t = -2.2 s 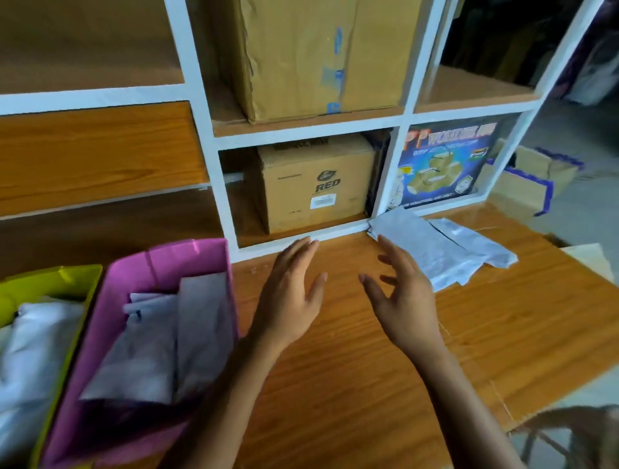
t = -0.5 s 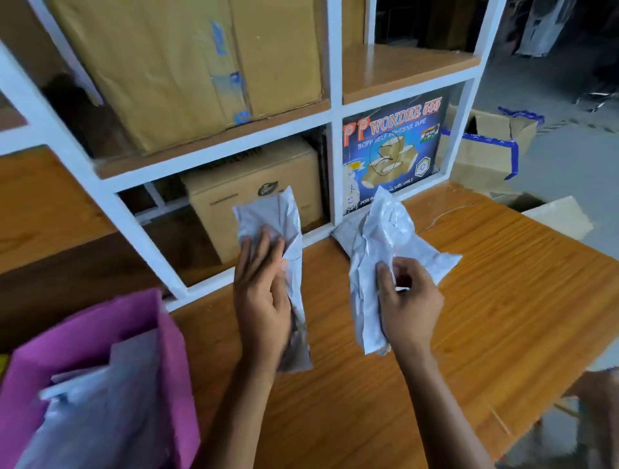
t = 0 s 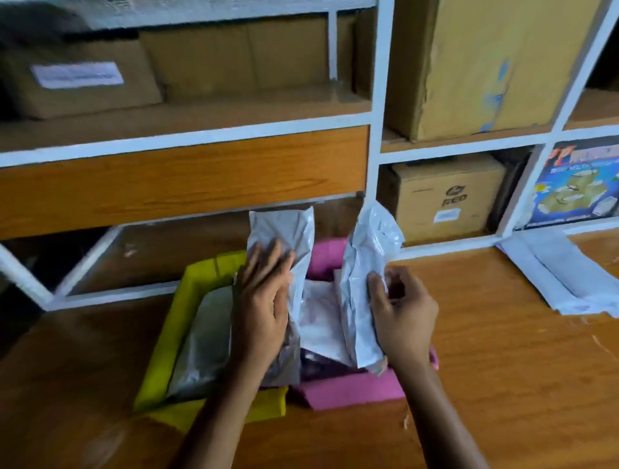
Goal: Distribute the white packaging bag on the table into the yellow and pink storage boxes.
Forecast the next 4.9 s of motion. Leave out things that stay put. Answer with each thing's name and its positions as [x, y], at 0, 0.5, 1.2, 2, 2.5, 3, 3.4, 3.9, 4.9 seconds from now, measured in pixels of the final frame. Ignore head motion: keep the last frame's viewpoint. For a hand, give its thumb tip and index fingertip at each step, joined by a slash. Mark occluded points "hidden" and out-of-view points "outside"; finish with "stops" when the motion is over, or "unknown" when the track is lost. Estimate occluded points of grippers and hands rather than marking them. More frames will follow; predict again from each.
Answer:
white packaging bag: [282, 285] [205, 324] [206, 333] [187, 340] stops
white packaging bag: [366, 282] [239, 318] [250, 325] [240, 311] stops
white packaging bag: hidden hidden hidden [539, 272] [539, 272] [539, 272] [540, 262] [514, 271] [526, 281]
white packaging bag: hidden hidden hidden [575, 266] [575, 266] [575, 266] [575, 262] [555, 269] outside
left hand: [283, 275]/[290, 252] [216, 322]/[216, 314] [213, 350]/[220, 308] [432, 289]/[411, 238] outside/[595, 289] [575, 273]/[565, 253] [549, 264]/[540, 246] [536, 273]/[528, 264] [538, 280]/[533, 273]
right hand: [376, 276]/[379, 286] [245, 304]/[244, 291] [233, 337]/[253, 300] [477, 297]/[493, 246] outside outside [600, 255]/[603, 246] [562, 257]/[574, 259] outside

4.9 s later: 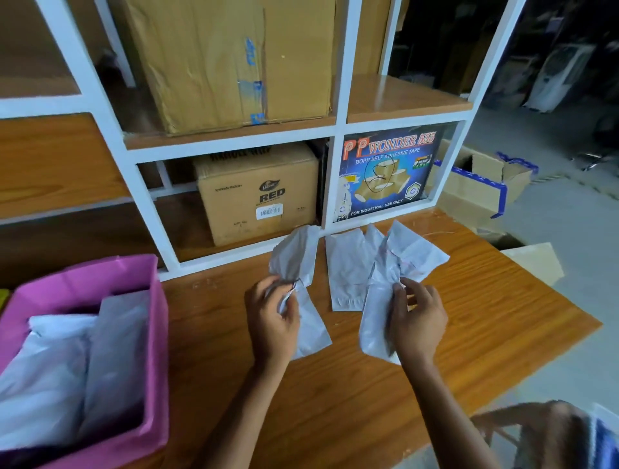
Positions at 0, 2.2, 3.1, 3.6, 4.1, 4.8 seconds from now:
white packaging bag: [298, 290] [60, 388] [40, 373] stops
white packaging bag: [384, 292] [125, 358] [106, 347] stops
white packaging bag: [346, 271] [346, 271] [346, 271] [346, 271] [352, 269] [314, 269]
white packaging bag: hidden [378, 270] [378, 270] [378, 270] [384, 261] [375, 246]
left hand: [294, 294]/[294, 285] [41, 430]/[60, 397] [261, 447]/[238, 374] [341, 335]/[329, 307] [366, 266]/[352, 249] [307, 274]/[307, 259]
right hand: [400, 287]/[400, 282] [117, 397]/[120, 323] [344, 445]/[362, 378] [416, 338]/[423, 309] [382, 263]/[378, 252] [373, 244]/[371, 250]

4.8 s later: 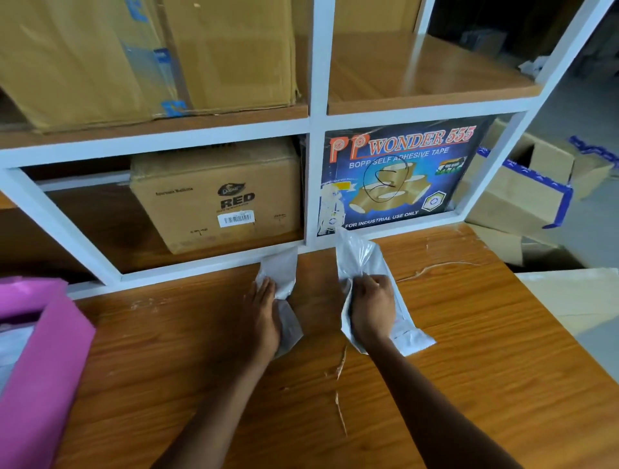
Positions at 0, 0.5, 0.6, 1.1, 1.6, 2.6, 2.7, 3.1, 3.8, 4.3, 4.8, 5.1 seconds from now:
white packaging bag: [280, 300] [231, 366] [206, 395] outside outside outside outside outside outside stops
white packaging bag: [359, 285] [326, 371] [305, 406] outside outside outside outside outside outside stops
white packaging bag: [404, 324] [404, 324] [404, 324] [404, 324] [404, 324] [404, 324] [404, 324] [404, 324] [404, 324] [404, 324] [404, 324] [373, 302]
left hand: [271, 306]/[273, 285] [216, 369]/[222, 335] [189, 401]/[197, 363] outside outside outside outside outside outside outside [287, 391]/[289, 344] [333, 305]/[332, 277]
right hand: [357, 281]/[355, 287] [337, 377]/[342, 366] [317, 412]/[323, 399] outside outside outside outside outside outside outside [336, 425]/[364, 390] [377, 319]/[395, 298]

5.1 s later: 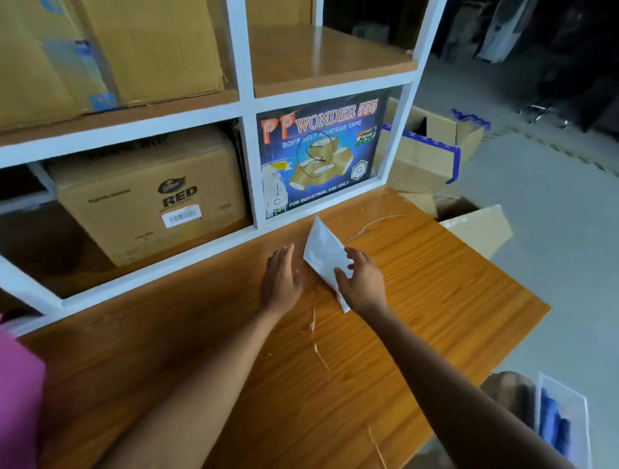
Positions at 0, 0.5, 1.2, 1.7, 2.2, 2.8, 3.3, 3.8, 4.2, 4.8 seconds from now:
white packaging bag: [329, 261] [334, 267] [299, 318] [17, 437] outside outside outside [27, 322] stops
pink storage box: [17, 401] [17, 401] [17, 401] [17, 401] [17, 401] [17, 401] [17, 401] [17, 401] outside outside
left hand: [296, 270]/[290, 246] [293, 271]/[290, 254] [166, 374]/[166, 344] outside outside outside outside outside outside unknown
right hand: [335, 268]/[346, 248] [341, 261]/[340, 260] [285, 354]/[287, 340] outside outside outside outside outside outside outside

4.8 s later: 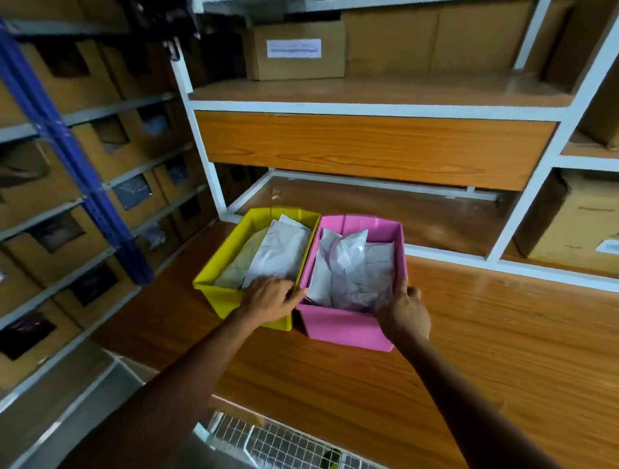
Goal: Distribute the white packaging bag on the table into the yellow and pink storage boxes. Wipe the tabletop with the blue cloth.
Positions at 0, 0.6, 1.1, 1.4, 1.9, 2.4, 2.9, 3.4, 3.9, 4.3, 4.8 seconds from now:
yellow storage box: [259, 266] [188, 238] [177, 229] [169, 228] [162, 237] hidden hidden hidden hidden hidden hidden
pink storage box: [353, 280] [273, 253] [258, 247] [246, 243] [231, 249] hidden hidden hidden hidden hidden hidden
left hand: [307, 288]/[284, 298] [223, 261]/[211, 267] [222, 252]/[208, 261] [220, 240]/[212, 239] [379, 257]/[384, 226] outside outside outside outside outside outside
right hand: [381, 297]/[404, 278] [291, 267]/[318, 255] [284, 261]/[308, 252] [285, 253]/[310, 240] [424, 289]/[486, 255] unknown

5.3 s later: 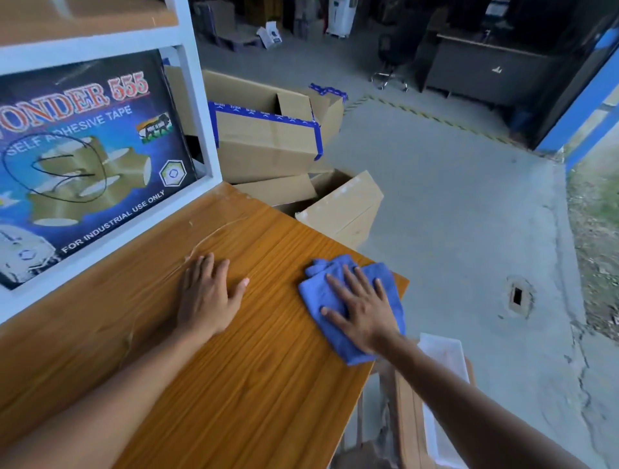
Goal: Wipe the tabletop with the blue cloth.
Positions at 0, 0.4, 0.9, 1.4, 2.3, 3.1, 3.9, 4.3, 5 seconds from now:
blue cloth: [350, 308] [323, 302] [285, 247] [237, 217] [173, 274] [245, 268] [225, 414] [294, 388] outside
left hand: [244, 277]/[225, 259] [219, 279]/[224, 263] [169, 258]/[153, 252] [153, 265]/[144, 249] [58, 324]/[25, 325] [68, 351]/[69, 334] [102, 433]/[84, 399] outside/[99, 442] outside
right hand: [325, 306]/[331, 272] [291, 303]/[295, 269] [253, 239]/[262, 216] [209, 210]/[211, 193] [140, 288]/[128, 261] [203, 271]/[218, 246] [179, 460]/[181, 394] [249, 416]/[266, 359] outside

